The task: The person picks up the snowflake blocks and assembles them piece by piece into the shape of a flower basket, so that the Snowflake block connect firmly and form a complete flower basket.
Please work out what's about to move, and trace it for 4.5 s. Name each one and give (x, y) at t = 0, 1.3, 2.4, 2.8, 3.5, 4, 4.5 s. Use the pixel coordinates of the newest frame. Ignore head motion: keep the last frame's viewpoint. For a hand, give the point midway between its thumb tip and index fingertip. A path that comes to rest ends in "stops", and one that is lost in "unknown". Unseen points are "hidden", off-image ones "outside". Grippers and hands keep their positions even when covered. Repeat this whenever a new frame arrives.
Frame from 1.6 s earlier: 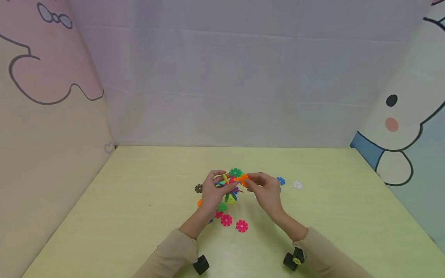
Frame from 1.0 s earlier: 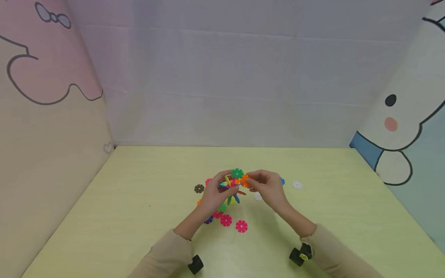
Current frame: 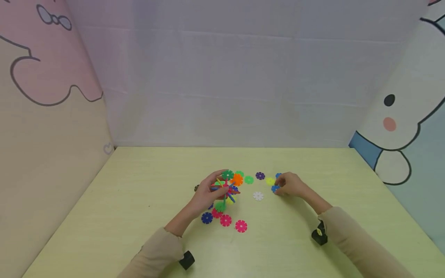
orange snowflake block: (238, 180) (243, 176) (240, 173) (237, 178) (232, 175) (229, 171) (231, 170)
blue snowflake block: (275, 188) (249, 185) (246, 183) (245, 185) (241, 180) (239, 174) (240, 172)
white snowflake block: (258, 196) (258, 196) (258, 196) (258, 196) (259, 197) (253, 183) (249, 182)
left hand: (227, 180) (234, 179) (235, 175) (237, 183) (231, 180) stops
right hand: (274, 189) (248, 184) (245, 183) (244, 182) (257, 197) (251, 183) (248, 180)

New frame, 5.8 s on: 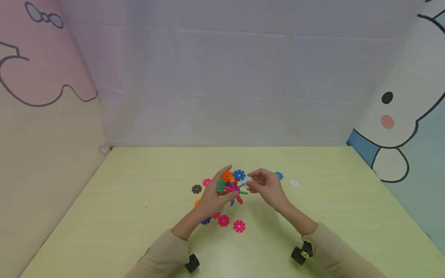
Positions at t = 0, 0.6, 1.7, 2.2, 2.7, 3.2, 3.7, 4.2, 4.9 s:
orange snowflake block: (227, 177) (219, 185) (217, 179) (220, 177) (220, 177) (216, 182) (218, 183) (210, 185) (210, 185)
blue snowflake block: (239, 175) (231, 181) (229, 172) (230, 171) (231, 170) (225, 173) (225, 174) (217, 175) (217, 176)
white snowflake block: (248, 181) (241, 185) (238, 175) (241, 172) (241, 171) (236, 171) (237, 172) (229, 172) (227, 173)
blue snowflake block: (279, 176) hidden (262, 174) (250, 180) (248, 178) (245, 178) (245, 178) (237, 179) (237, 180)
left hand: (233, 178) (228, 185) (227, 177) (229, 175) (229, 174) (229, 176) (232, 177) (223, 179) (222, 180)
right hand: (246, 181) (256, 175) (262, 174) (250, 179) (248, 177) (244, 178) (244, 179) (282, 174) (295, 184)

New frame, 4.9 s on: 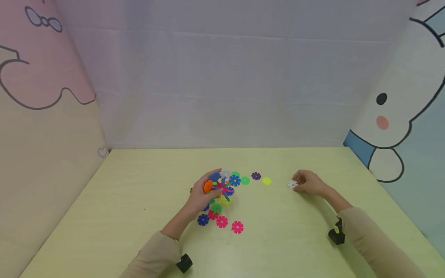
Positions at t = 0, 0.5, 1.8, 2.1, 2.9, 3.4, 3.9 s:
multicolored snowflake block assembly: (222, 187) (229, 183) (230, 181) (230, 181) (228, 193) (222, 193) (224, 192)
orange snowflake block: (208, 186) (215, 184) (216, 184) (217, 184) (218, 205) (212, 205) (213, 205)
blue snowflake block: (215, 177) (221, 173) (223, 172) (223, 171) (214, 191) (208, 190) (209, 190)
white snowflake block: (225, 174) (232, 170) (232, 168) (232, 167) (220, 182) (213, 181) (215, 181)
blue snowflake block: (234, 180) (241, 175) (241, 173) (241, 171) (231, 179) (225, 179) (227, 178)
white snowflake block: (293, 185) (256, 185) (247, 184) (246, 183) (240, 187) (235, 184) (236, 184)
left hand: (220, 181) (227, 176) (229, 175) (229, 174) (227, 184) (220, 184) (222, 182)
right hand: (292, 185) (257, 184) (245, 183) (244, 181) (247, 177) (264, 181) (259, 179)

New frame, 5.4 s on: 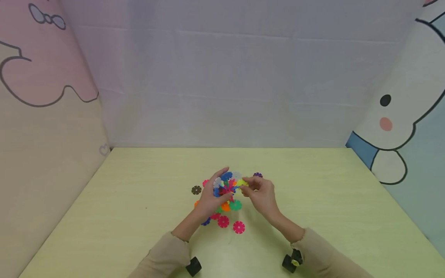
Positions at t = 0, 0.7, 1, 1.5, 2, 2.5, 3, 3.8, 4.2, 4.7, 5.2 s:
multicolored snowflake block assembly: (229, 192) (228, 198) (218, 194) (209, 190) (211, 190) (222, 191) (224, 190) (229, 191) (231, 189) (232, 192) (234, 190)
orange snowflake block: (226, 207) (230, 213) (219, 209) (211, 204) (213, 204) (225, 207) (228, 206) (233, 206) (236, 204) (236, 209) (239, 204)
blue snowflake block: (217, 192) (219, 209) (208, 205) (201, 200) (203, 200) (214, 203) (218, 203) (222, 206) (224, 204) (224, 207) (227, 203)
white snowflake block: (218, 183) (214, 192) (202, 189) (194, 185) (196, 186) (207, 187) (209, 187) (213, 191) (215, 190) hidden hidden
blue snowflake block: (227, 177) (221, 185) (209, 181) (200, 177) (201, 178) (213, 179) (215, 178) (216, 181) (218, 180) (219, 182) (224, 182)
white snowflake block: (236, 176) (230, 182) (219, 178) (209, 174) (211, 174) (223, 174) (226, 173) (224, 175) (226, 173) (228, 177) (233, 177)
yellow snowflake block: (241, 183) (238, 186) (228, 183) (219, 177) (221, 178) (233, 179) (235, 178) (236, 177) (237, 175) (239, 179) (244, 179)
pink snowflake block: (238, 227) (238, 227) (238, 227) (238, 227) (242, 225) (243, 189) (242, 188) (244, 185) (244, 183) hidden hidden
left hand: (230, 180) (225, 187) (214, 183) (205, 179) (207, 179) (218, 180) (220, 179) (227, 179) (227, 177) (226, 179) (224, 182)
right hand: (240, 184) (237, 186) (238, 199) (236, 227) (240, 224) (241, 188) (240, 188) (241, 184) (241, 182) (239, 182) (242, 180)

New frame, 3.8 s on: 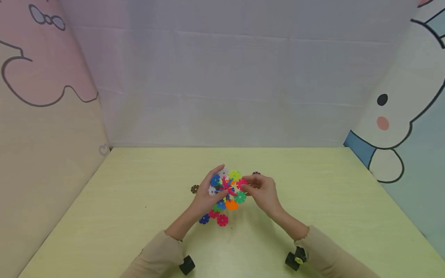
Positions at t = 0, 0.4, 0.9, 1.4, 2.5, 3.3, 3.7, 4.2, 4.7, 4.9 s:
white snowflake block: (223, 174) (225, 172) (227, 176) (232, 176) (236, 187) (239, 198) (239, 205) (236, 202) (227, 203) (220, 200)
yellow snowflake block: (235, 175) (236, 174) (238, 178) (243, 177) hidden (248, 198) (247, 202) (244, 199) (236, 199) (229, 198)
pink snowflake block: (243, 184) (243, 182) hidden hidden hidden hidden (250, 191) (248, 190) (240, 190) (234, 190)
left hand: (226, 178) (227, 176) (225, 178) (223, 180) (228, 185) (229, 187) (230, 187) (226, 181) (222, 181) (215, 179)
right hand: (240, 183) (240, 181) (238, 181) (241, 178) (237, 185) (241, 186) (241, 189) (241, 189) (243, 180) (253, 171)

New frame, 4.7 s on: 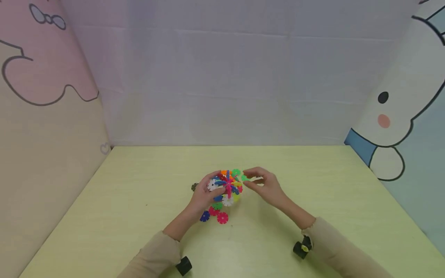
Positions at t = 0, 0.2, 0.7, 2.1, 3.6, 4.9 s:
white snowflake block: (227, 201) (220, 199) (217, 197) hidden (212, 204) (217, 199)
yellow snowflake block: (236, 197) (229, 196) (228, 197) (224, 204) (222, 204) (228, 198)
pink snowflake block: (240, 188) (234, 188) (237, 190) (234, 198) (231, 198) (235, 189)
purple snowflake block: (256, 172) (256, 172) (257, 175) (235, 177) (227, 176) (227, 169)
right hand: (243, 178) (253, 169) (256, 176) (234, 177) (247, 174) (236, 173)

